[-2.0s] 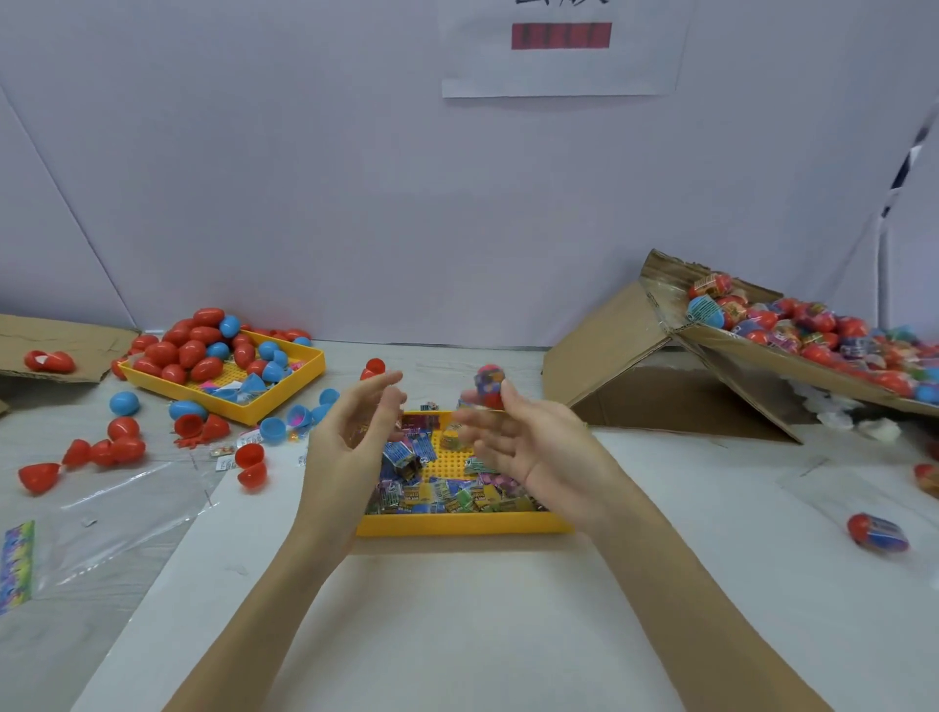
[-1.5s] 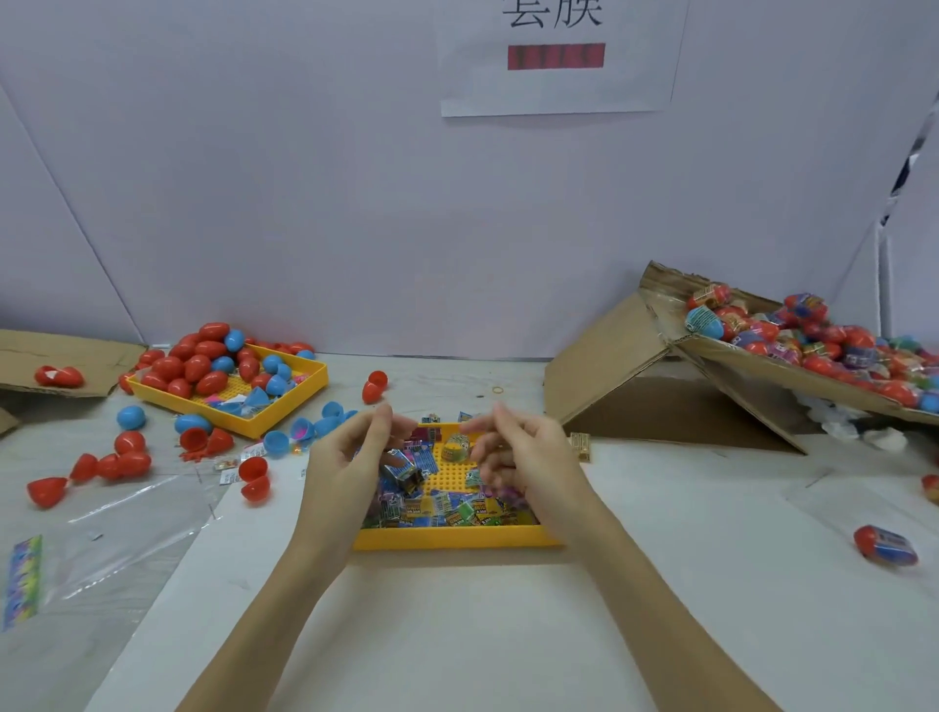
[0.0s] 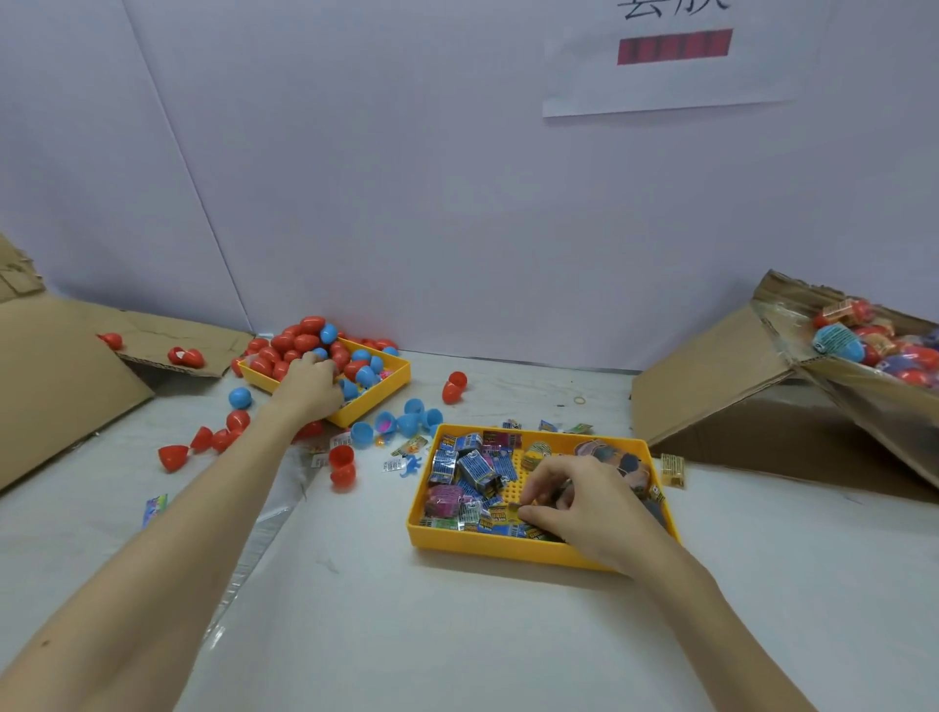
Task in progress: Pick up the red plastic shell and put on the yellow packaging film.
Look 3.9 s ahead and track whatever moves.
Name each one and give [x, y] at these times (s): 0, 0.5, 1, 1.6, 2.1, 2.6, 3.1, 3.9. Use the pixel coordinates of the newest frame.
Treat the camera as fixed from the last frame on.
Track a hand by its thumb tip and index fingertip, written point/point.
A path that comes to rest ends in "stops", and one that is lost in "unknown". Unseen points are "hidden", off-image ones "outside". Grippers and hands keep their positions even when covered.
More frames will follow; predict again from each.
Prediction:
red plastic egg shell: hidden [341, 359] [499, 440] [500, 446] [526, 449] [507, 437] [478, 434] [467, 462]
yellow packaging film: [506, 514] [513, 493] [532, 465] [531, 466] [528, 476] [524, 487] [521, 497] [524, 465]
left hand: [335, 377]/[334, 374] [355, 361]/[350, 356] [522, 448]/[507, 418] [516, 456]/[519, 433] [519, 436]/[518, 432] [515, 442]/[500, 432] [463, 420]/[486, 408] [518, 448]/[516, 440]
right hand: [515, 508]/[523, 502] [529, 480]/[524, 479] [546, 464]/[542, 469] [547, 467]/[530, 456] [520, 460]/[520, 441] [542, 456]/[535, 405] [524, 486]/[529, 477] [533, 461]/[523, 449]

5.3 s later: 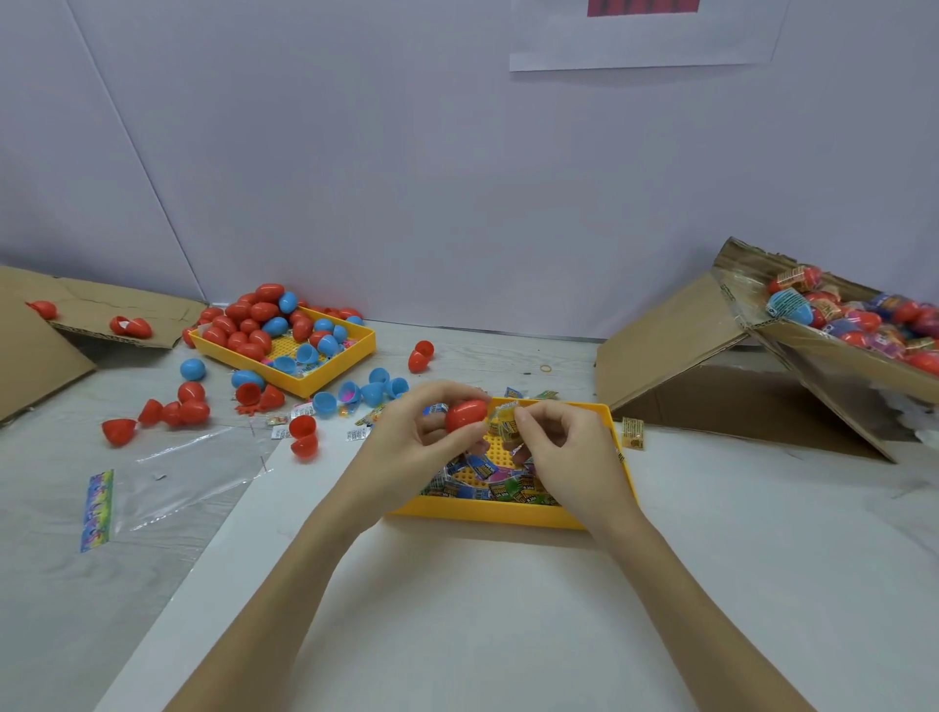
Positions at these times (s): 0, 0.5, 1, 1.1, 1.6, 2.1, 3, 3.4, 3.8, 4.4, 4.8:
red plastic egg shell: [467, 415] [478, 420] [478, 417] [479, 415] [485, 415] [485, 414] [489, 401] [490, 403] [496, 409] [488, 418] [807, 274]
yellow packaging film: [506, 420] [508, 423] [498, 417] [495, 417] [501, 410] [498, 408] [496, 411] [493, 411] [496, 416] [488, 413] [807, 274]
left hand: [482, 426]/[482, 399] [487, 424]/[476, 398] [483, 421]/[480, 393] [478, 418]/[482, 388] [475, 410]/[477, 375] [476, 408]/[478, 392] [481, 396]/[494, 360] [474, 395]/[494, 366] [481, 398]/[503, 373] [472, 393]/[498, 376] [400, 365]/[446, 377]
right hand: [520, 408]/[508, 425] [524, 406]/[505, 427] [514, 409]/[501, 434] [509, 409]/[497, 423] [504, 417]/[505, 402] [498, 422]/[499, 403] [496, 409]/[469, 411] [493, 407]/[469, 407] [498, 402]/[472, 407] [495, 401]/[466, 412] [723, 279]/[664, 250]

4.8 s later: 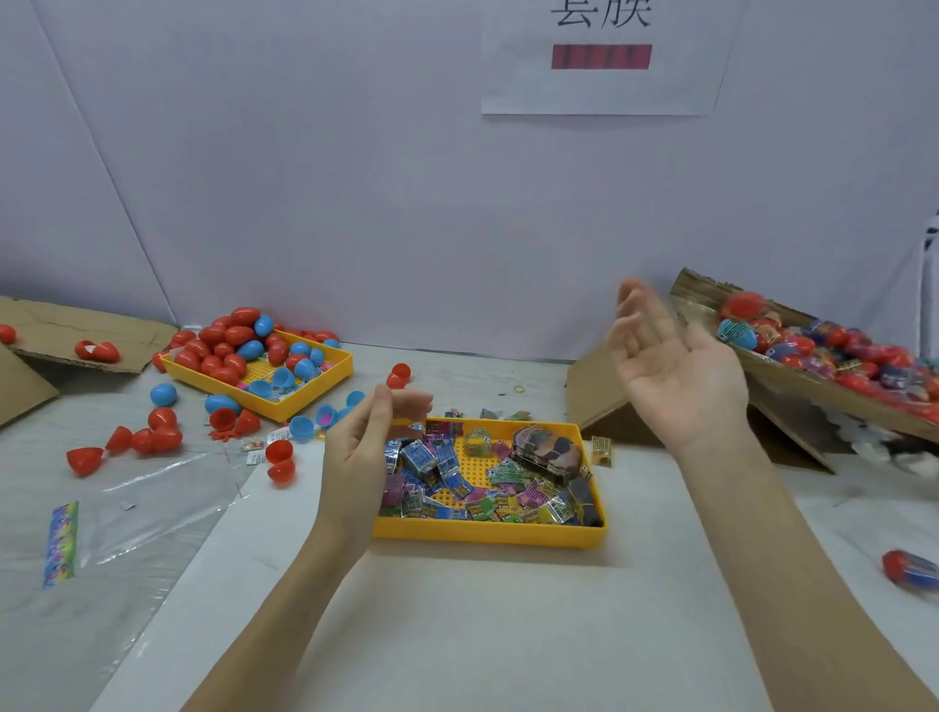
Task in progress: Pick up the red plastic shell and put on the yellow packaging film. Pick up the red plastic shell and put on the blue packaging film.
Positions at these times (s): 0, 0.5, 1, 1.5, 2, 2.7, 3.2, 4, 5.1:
red plastic egg shell: hidden hidden hidden [320, 357] [443, 427] [425, 427] [407, 447] [441, 440] [449, 435]
blue packaging film: hidden hidden hidden hidden hidden [446, 461] [456, 444] [469, 439] [469, 434]
left hand: [379, 390]/[423, 401] [315, 386]/[308, 376] [244, 368]/[241, 354] [330, 363]/[336, 342] [449, 433]/[457, 391] [432, 427]/[452, 410] [446, 443]/[448, 440] [447, 443]/[452, 420] [450, 443]/[439, 389]
right hand: [675, 310]/[623, 283] [495, 428]/[466, 441] [489, 434]/[462, 447] [494, 432]/[466, 439] [474, 457]/[462, 434] [456, 467]/[457, 467] [463, 442]/[459, 439] [478, 430]/[473, 433] [466, 440]/[471, 425]

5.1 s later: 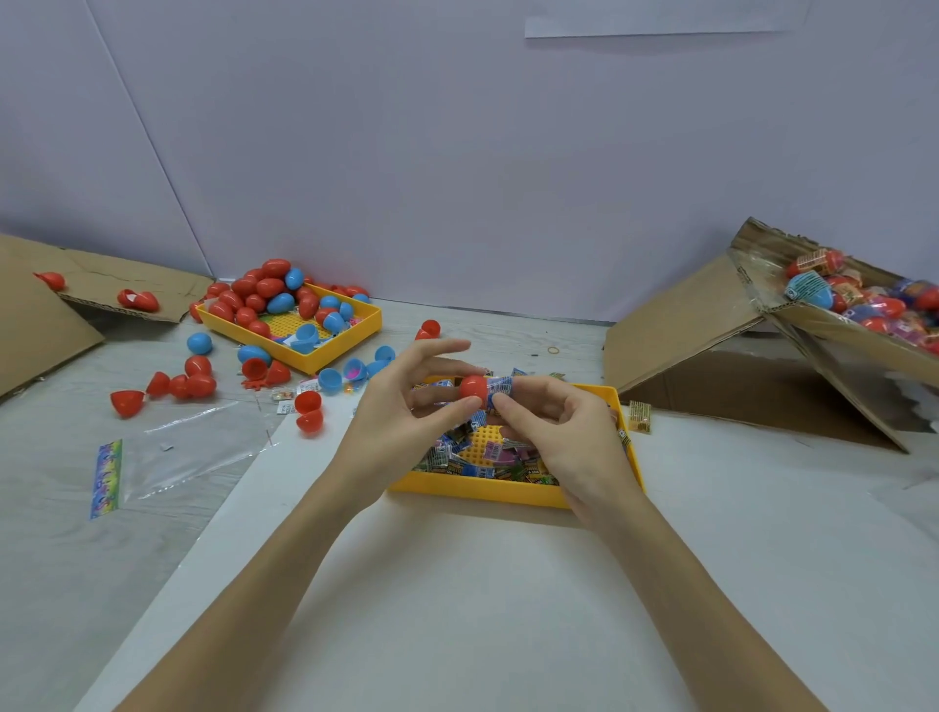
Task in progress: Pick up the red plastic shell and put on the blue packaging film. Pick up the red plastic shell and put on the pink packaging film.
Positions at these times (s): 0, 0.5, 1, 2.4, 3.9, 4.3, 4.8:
red plastic egg shell: [478, 391] [481, 388] [485, 387] [508, 402] hidden hidden hidden
left hand: [479, 399]/[468, 342] [480, 401]/[466, 341] [488, 394]/[485, 347] [488, 384]/[498, 369] [334, 334]/[326, 327] [269, 321]/[259, 319] [316, 312]/[309, 299]
right hand: [496, 397]/[502, 382] [495, 394]/[499, 377] [505, 378]/[478, 385] [506, 366]/[473, 392] [509, 399]/[491, 424] stops

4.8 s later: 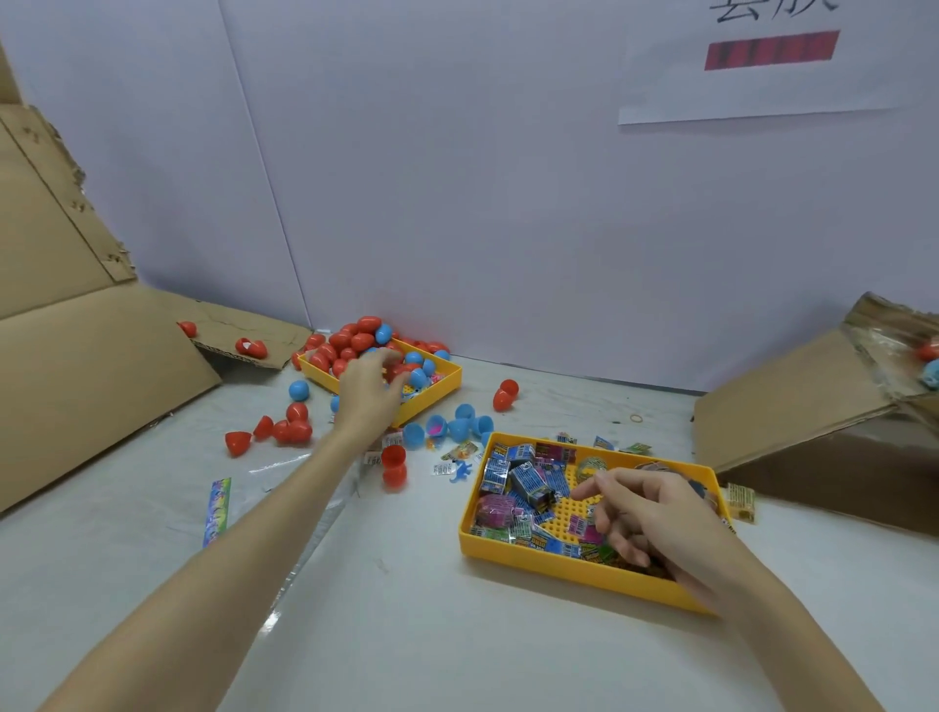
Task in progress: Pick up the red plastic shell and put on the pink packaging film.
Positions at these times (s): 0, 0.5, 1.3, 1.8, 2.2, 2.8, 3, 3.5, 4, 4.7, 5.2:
red plastic egg shell: [396, 373] [599, 475] [600, 464] [548, 433] [541, 435] [531, 451] [534, 447] [544, 455] [543, 470] [554, 480] [587, 469]
pink packaging film: hidden hidden hidden hidden hidden hidden [595, 524] [597, 497] [603, 469] [607, 470] [617, 476]
left hand: [406, 370]/[400, 357] [604, 483]/[614, 450] [598, 461]/[601, 433] [564, 436]/[539, 409] [556, 433]/[544, 408] [552, 445]/[562, 437] [540, 445]/[562, 420] [562, 456]/[557, 425] [592, 455]/[590, 470] [616, 492]/[606, 486] [560, 478]/[590, 456]
right hand: [593, 474]/[573, 497] [611, 455]/[589, 456] [628, 438]/[590, 479] [578, 498]/[574, 491] [572, 512]/[580, 515] [579, 488]/[578, 493] [578, 516]/[579, 503] [605, 490]/[603, 493] [617, 452]/[610, 456] [611, 466]/[608, 462] [622, 460]/[615, 470]

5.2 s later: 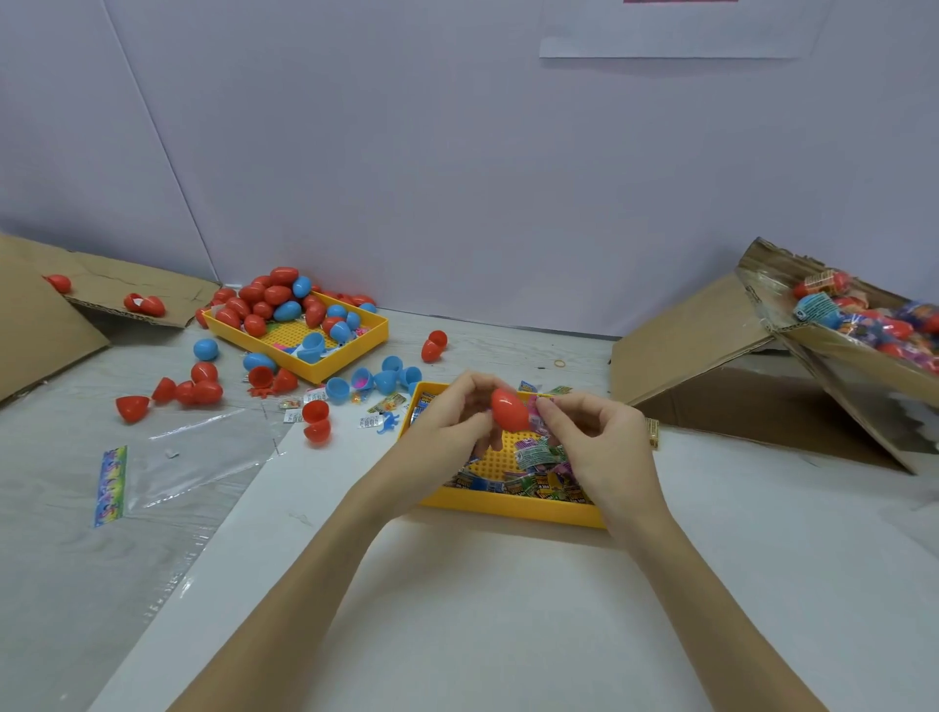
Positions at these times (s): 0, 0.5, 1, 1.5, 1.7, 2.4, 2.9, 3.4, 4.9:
red plastic egg shell: [509, 410] [519, 466] [512, 413] [505, 403] [509, 405] [516, 396] [496, 383] [494, 400] [499, 397]
pink packaging film: [537, 414] [546, 421] [539, 412] [532, 407] [532, 410] [537, 392] [546, 401] [536, 410] [532, 413]
left hand: [484, 420]/[512, 397] [543, 473]/[531, 437] [530, 421]/[510, 393] [518, 416]/[513, 382] [522, 415]/[524, 389] [519, 413]/[509, 373] [506, 395]/[495, 357] [518, 405]/[517, 390] [504, 393]/[505, 370]
right hand: [542, 399]/[535, 408] [550, 408]/[552, 405] [550, 393]/[535, 411] [547, 393]/[531, 405] [545, 396]/[526, 400] [539, 388]/[534, 378] [542, 391]/[541, 390] [518, 418]/[520, 416] [547, 396]/[526, 416]

